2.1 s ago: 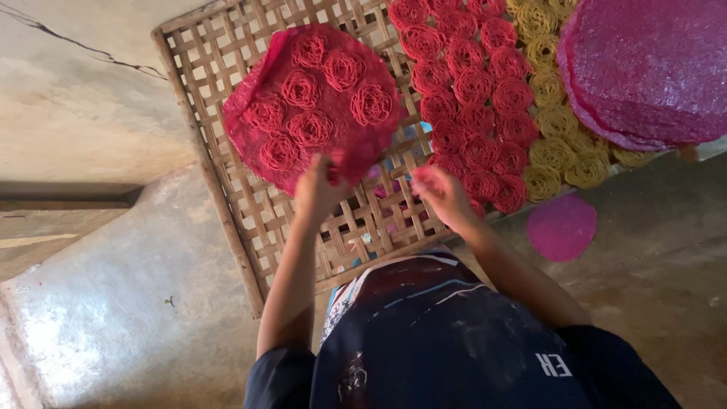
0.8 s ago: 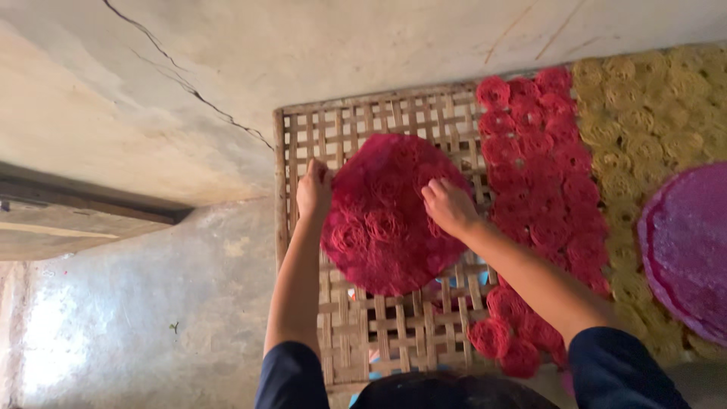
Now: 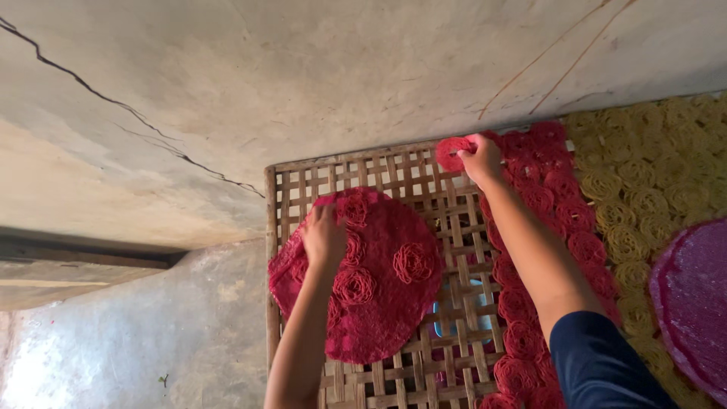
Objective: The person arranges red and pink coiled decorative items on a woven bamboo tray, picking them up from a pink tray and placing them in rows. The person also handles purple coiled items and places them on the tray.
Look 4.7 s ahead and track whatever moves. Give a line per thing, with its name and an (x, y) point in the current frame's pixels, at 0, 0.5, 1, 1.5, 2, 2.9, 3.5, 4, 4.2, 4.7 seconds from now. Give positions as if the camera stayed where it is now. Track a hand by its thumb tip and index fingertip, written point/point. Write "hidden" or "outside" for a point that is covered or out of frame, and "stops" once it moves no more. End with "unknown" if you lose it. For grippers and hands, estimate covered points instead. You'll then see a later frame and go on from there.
red coil: (354, 210) (390, 219) (455, 195) stops
red coil: (413, 262) (413, 262) (418, 288) (440, 289) (407, 247) (445, 219) (457, 213) stops
red coil: (351, 245) (351, 245) (351, 245) (351, 245) (345, 236) (353, 241) (427, 255) (453, 240) (461, 242) (461, 242)
red coil: (354, 284) (354, 284) (354, 284) (354, 284) (354, 284) (354, 284) (354, 284) (347, 291) (398, 315) (460, 272)
red coil: (331, 309) (331, 309) (331, 309) (331, 309) (331, 309) (331, 309) (331, 309) (331, 309) (331, 309) (303, 302)
left hand: (344, 218)/(331, 204) (394, 226)/(378, 211) (405, 290)/(399, 268) (426, 284)/(419, 276) (347, 233)/(331, 209) (361, 244)/(353, 236) (395, 272)/(391, 254) (341, 289)/(340, 272) (397, 320)/(385, 296) (309, 298)/(296, 282)
right hand: (458, 150)/(467, 139) (399, 209)/(392, 216) (460, 190)/(461, 171) (439, 281)/(431, 291) (407, 270)/(408, 256) (445, 221)/(447, 208) (434, 252)/(428, 248) (449, 250)/(457, 227) (410, 300)/(396, 308) (464, 268)/(467, 252)

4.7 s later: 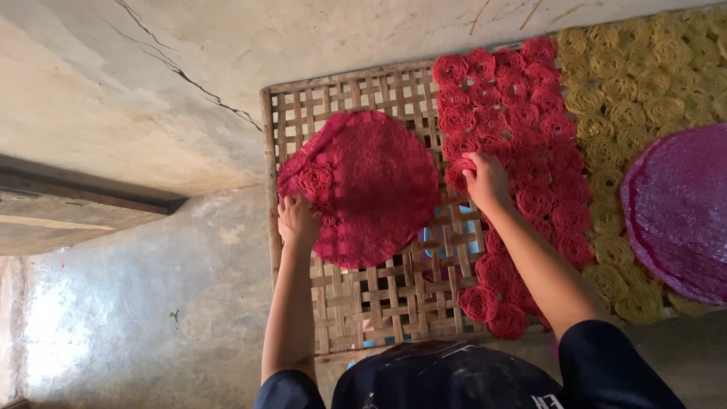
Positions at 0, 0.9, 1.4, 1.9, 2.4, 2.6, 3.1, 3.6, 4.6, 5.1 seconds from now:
red round mesh sheet: (359, 189) (375, 202) (359, 225) (218, 237) (231, 169) (423, 205) (707, 349) outside stops
magenta round mesh sheet: hidden (571, 350) (571, 350) (571, 350) (571, 350) (571, 350) (571, 350) (571, 350) outside (694, 250)
red coil: (460, 175) (475, 150) stops
red coil: (314, 212) (468, 200) hidden hidden hidden hidden hidden hidden hidden (394, 142)
red coil: (316, 178) (342, 220) (354, 238) (388, 237) hidden hidden hidden hidden hidden (380, 164)
left hand: (319, 217)/(305, 203) (303, 210)/(297, 206) (319, 244)/(328, 239) (168, 243)/(173, 244) (280, 177)/(288, 164) (476, 236)/(500, 235) (611, 363)/(640, 350) (606, 365)/(675, 333) (585, 261)/(597, 231) (550, 163)/(528, 150)
right hand: (463, 171)/(466, 155) (470, 197)/(476, 180) (347, 234)/(344, 223) (398, 238)/(407, 229) (552, 340)/(566, 346) (549, 353)/(566, 357) (617, 352)/(604, 354) outside outside (622, 276)/(631, 267)

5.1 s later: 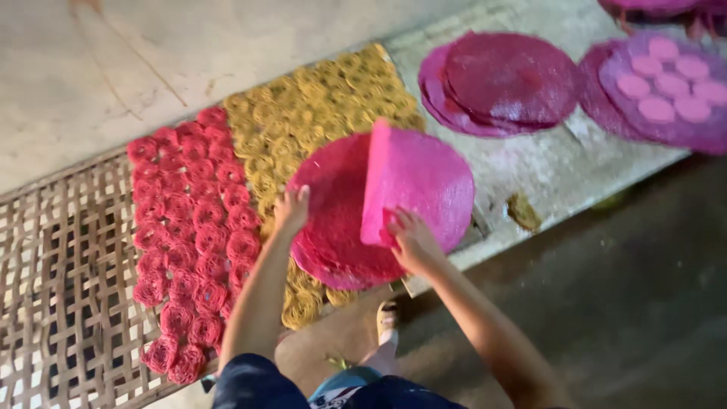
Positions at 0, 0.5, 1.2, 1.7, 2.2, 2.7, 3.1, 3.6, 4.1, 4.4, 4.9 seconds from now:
red round mesh sheet: (338, 210) (338, 210) (498, 51) outside hidden hidden hidden hidden hidden hidden hidden
stack of purple mesh sheets: (346, 278) (346, 278) (470, 148) outside outside outside outside outside outside outside hidden
magenta round mesh sheet: (417, 190) (405, 171) (465, 144) (645, 16) outside outside outside outside outside outside hidden
dark red round mesh sheet: (511, 77) (511, 77) (511, 77) (537, 70) (564, 63) (602, 35) (585, 42) (575, 60) (575, 61) (590, 46) (584, 52)
left hand: (304, 188)/(290, 187) (342, 186)/(316, 178) (448, 107)/(433, 83) outside (582, 72)/(556, 64) outside (607, 25)/(598, 31) (569, 61)/(545, 52) (560, 54)/(555, 59) (575, 34)/(571, 40) (538, 83)/(539, 101)
right hand: (389, 243)/(388, 232) (417, 226)/(420, 213) (627, 122)/(630, 88) outside outside (680, 8)/(660, 13) outside/(642, 16) (644, 27)/(639, 29) (640, 38)/(639, 38) (658, 6)/(655, 5) outside

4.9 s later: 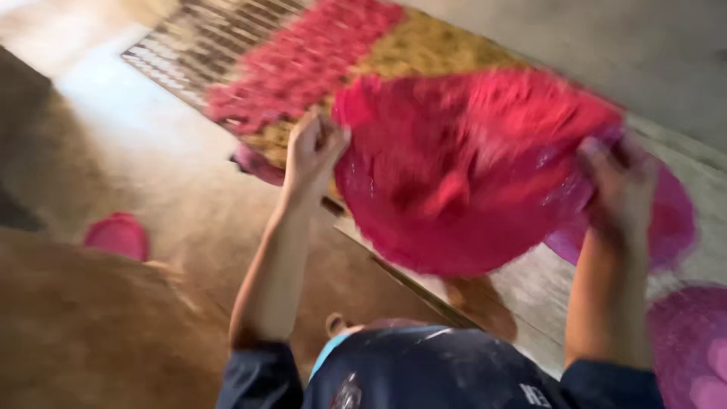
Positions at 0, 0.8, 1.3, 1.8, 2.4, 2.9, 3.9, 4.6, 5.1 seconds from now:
dark red round mesh sheet: (471, 170) (238, 82) (269, 83) stops
red coil: hidden hidden (267, 51) (291, 72) (330, 117) (343, 101) stops
red coil: hidden hidden hidden (256, 83) (241, 88) (231, 86) (323, 130) hidden hidden
red coil: hidden hidden (243, 11) (243, 11) (243, 11) (243, 11) (243, 11) (243, 11) outside
left hand: (349, 128)/(335, 139) (157, 73)/(152, 77) (190, 13)/outside (253, 87)/(249, 74) (241, 91)/(242, 83) (238, 89)/(239, 84) (253, 106)/(262, 98) (258, 72)/(260, 69) (273, 47)/(267, 32)
right hand: (586, 145)/(590, 121) (282, 37)/(283, 37) (279, 73)/(283, 66) (289, 84)/(287, 76) (336, 116)/(342, 113) (254, 104)/(267, 92) (315, 144)/(317, 136) (289, 82)/(289, 82) outside

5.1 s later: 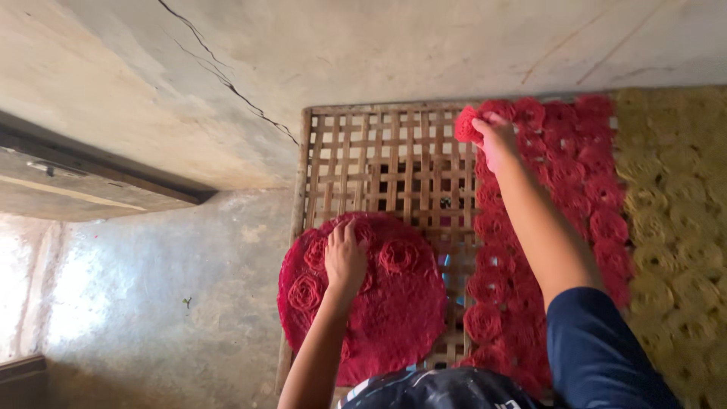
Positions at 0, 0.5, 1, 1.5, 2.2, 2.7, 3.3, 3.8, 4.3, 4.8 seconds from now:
red coil: (468, 125) (468, 108) stops
red coil: (359, 233) (363, 198) (434, 129) (454, 112) stops
red coil: (318, 253) (318, 253) (327, 261) (390, 201) (426, 112) stops
red coil: (365, 276) (365, 276) (365, 276) (365, 276) (380, 260) (429, 132) (401, 110) stops
red coil: (399, 256) (399, 256) (399, 256) (399, 256) (399, 256) (399, 256) (431, 257) (453, 220) (410, 133) (376, 108)
red coil: (304, 292) (304, 292) (304, 292) (304, 292) (304, 292) (344, 274) (346, 276) (351, 254) (362, 235) (381, 160)
left hand: (364, 241)/(351, 218) (375, 216)/(368, 210) (335, 260)/(318, 246) (401, 216)/(388, 205) (393, 266)/(387, 258) (359, 263)/(349, 242) (349, 278)/(340, 270) (347, 256)/(353, 246) (364, 236)/(366, 229) (361, 206)/(357, 189)
right hand: (475, 120)/(474, 118) (448, 140)/(451, 140) (445, 133)/(445, 122) (404, 202)/(396, 214) (431, 154)/(432, 147) (436, 134)/(430, 125) (438, 279)/(432, 265) (463, 214)/(457, 210) (432, 128)/(428, 120) (390, 156)/(384, 150)

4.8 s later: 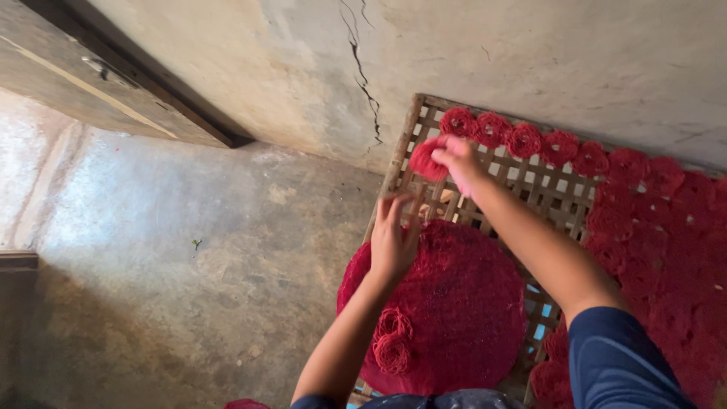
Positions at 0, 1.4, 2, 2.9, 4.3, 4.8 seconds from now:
dark red round mesh sheet: (432, 307) (432, 307) (432, 307) (432, 307) (432, 307) (506, 275)
red coil: (429, 159) (451, 111) stops
red coil: (392, 325) (401, 325) (562, 156) hidden (617, 179) (617, 179)
red coil: (392, 353) (371, 309) (385, 284) (514, 151) (537, 147) (574, 161)
left hand: (413, 217)/(411, 198) (366, 299)/(353, 286) (381, 289)/(373, 274) (359, 263)/(346, 243) (342, 262)/(329, 247) (340, 254)/(336, 242)
right hand: (434, 152)/(427, 144) (404, 310)/(401, 301) (560, 151)/(571, 135) (512, 150)/(514, 149) (523, 162)/(527, 155) (609, 238)/(604, 236)

